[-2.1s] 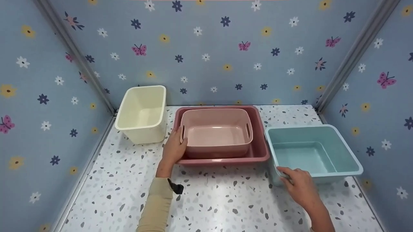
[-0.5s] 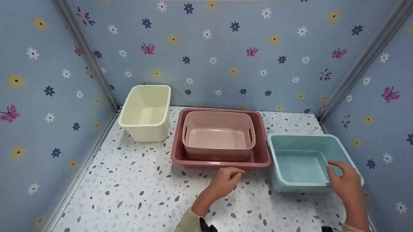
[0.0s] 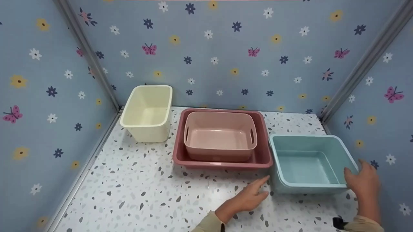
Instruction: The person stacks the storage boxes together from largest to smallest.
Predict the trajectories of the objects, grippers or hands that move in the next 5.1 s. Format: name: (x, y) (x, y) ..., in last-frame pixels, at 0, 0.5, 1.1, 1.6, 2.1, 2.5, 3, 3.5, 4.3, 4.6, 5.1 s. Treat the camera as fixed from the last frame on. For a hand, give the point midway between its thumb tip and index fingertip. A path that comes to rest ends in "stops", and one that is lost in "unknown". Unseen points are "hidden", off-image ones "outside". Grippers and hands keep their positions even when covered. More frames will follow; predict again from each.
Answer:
light blue plastic bin: (311, 163) (311, 163) (313, 163) (318, 163) (330, 157) (330, 151) (318, 144) (301, 134) (264, 122) (253, 118) (242, 112)
left hand: (263, 179) (271, 172) (276, 170) (279, 168) (283, 164) (280, 157) (267, 147) (249, 134) (211, 120) (200, 116) (189, 109)
right hand: (347, 160) (346, 161) (347, 164) (351, 164) (372, 160) (376, 155) (365, 147) (346, 137) (306, 122) (295, 117) (284, 111)

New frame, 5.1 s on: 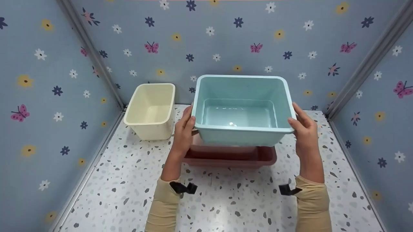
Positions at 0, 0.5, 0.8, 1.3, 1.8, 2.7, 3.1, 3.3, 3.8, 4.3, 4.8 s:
light blue plastic bin: (243, 109) (231, 109) (226, 111) (224, 114) (225, 114) (223, 116) (224, 119) (224, 120) (223, 122) stops
left hand: (189, 107) (181, 105) (179, 106) (181, 108) (182, 110) (182, 113) (183, 116) (182, 118) (182, 120) (182, 123) (183, 124)
right hand: (286, 108) (272, 105) (265, 107) (262, 111) (261, 113) (257, 113) (256, 116) (255, 117) (254, 120) (253, 123) (253, 124)

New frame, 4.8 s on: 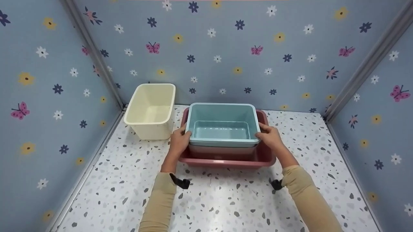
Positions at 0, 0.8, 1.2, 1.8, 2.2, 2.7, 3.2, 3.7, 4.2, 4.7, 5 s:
left hand: (184, 124) (184, 127) (185, 127) (184, 125) (184, 125) (183, 125) (173, 123) (163, 113) (164, 121) (164, 123) (164, 128)
right hand: (252, 125) (251, 129) (251, 129) (252, 134) (251, 137) stops

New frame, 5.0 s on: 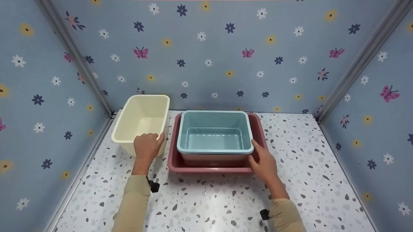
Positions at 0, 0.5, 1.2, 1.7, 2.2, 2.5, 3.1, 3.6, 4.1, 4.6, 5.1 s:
cream plastic bin: (142, 124) (142, 130) (144, 136) (143, 141) (144, 147) (144, 150) (143, 153) (141, 156) (141, 157) stops
left hand: (156, 136) (155, 143) (155, 153) (156, 160) (158, 167) (158, 170) (156, 175) (156, 179) (155, 180) (118, 183) (123, 187)
right hand: (246, 144) (247, 144) (247, 144) (247, 144) (247, 144) (247, 144) (247, 144) (247, 144) (246, 144) (240, 137) (203, 125)

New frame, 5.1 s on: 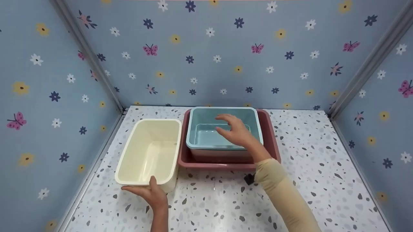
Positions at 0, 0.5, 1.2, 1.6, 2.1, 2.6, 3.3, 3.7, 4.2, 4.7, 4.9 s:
cream plastic bin: (150, 154) (149, 157) (149, 156) (148, 156) (142, 144) (148, 127) (165, 110) (188, 105) (210, 106) (223, 106) (226, 106)
left hand: (134, 180) (131, 184) (131, 178) (131, 177) (117, 168) (116, 150) (125, 123) (143, 107) (164, 98) (181, 96) (183, 97)
right hand: (212, 121) (177, 118) (168, 122) (170, 121) (171, 111) (181, 103) (205, 91) (227, 93) (247, 101) (256, 107) (258, 110)

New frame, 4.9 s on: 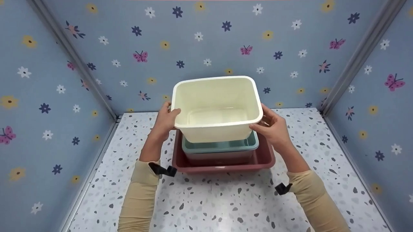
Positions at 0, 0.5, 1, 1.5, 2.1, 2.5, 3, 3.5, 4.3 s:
cream plastic bin: (217, 109) (222, 104) (220, 107) (219, 111) (221, 117) (220, 120) (220, 121) (220, 124) (219, 128)
left hand: (174, 102) (186, 104) (185, 105) (178, 105) (183, 113) (184, 117) (184, 119) (182, 120) (181, 124)
right hand: (249, 111) (253, 109) (250, 107) (248, 105) (252, 107) (250, 111) (248, 114) (246, 120) (246, 124)

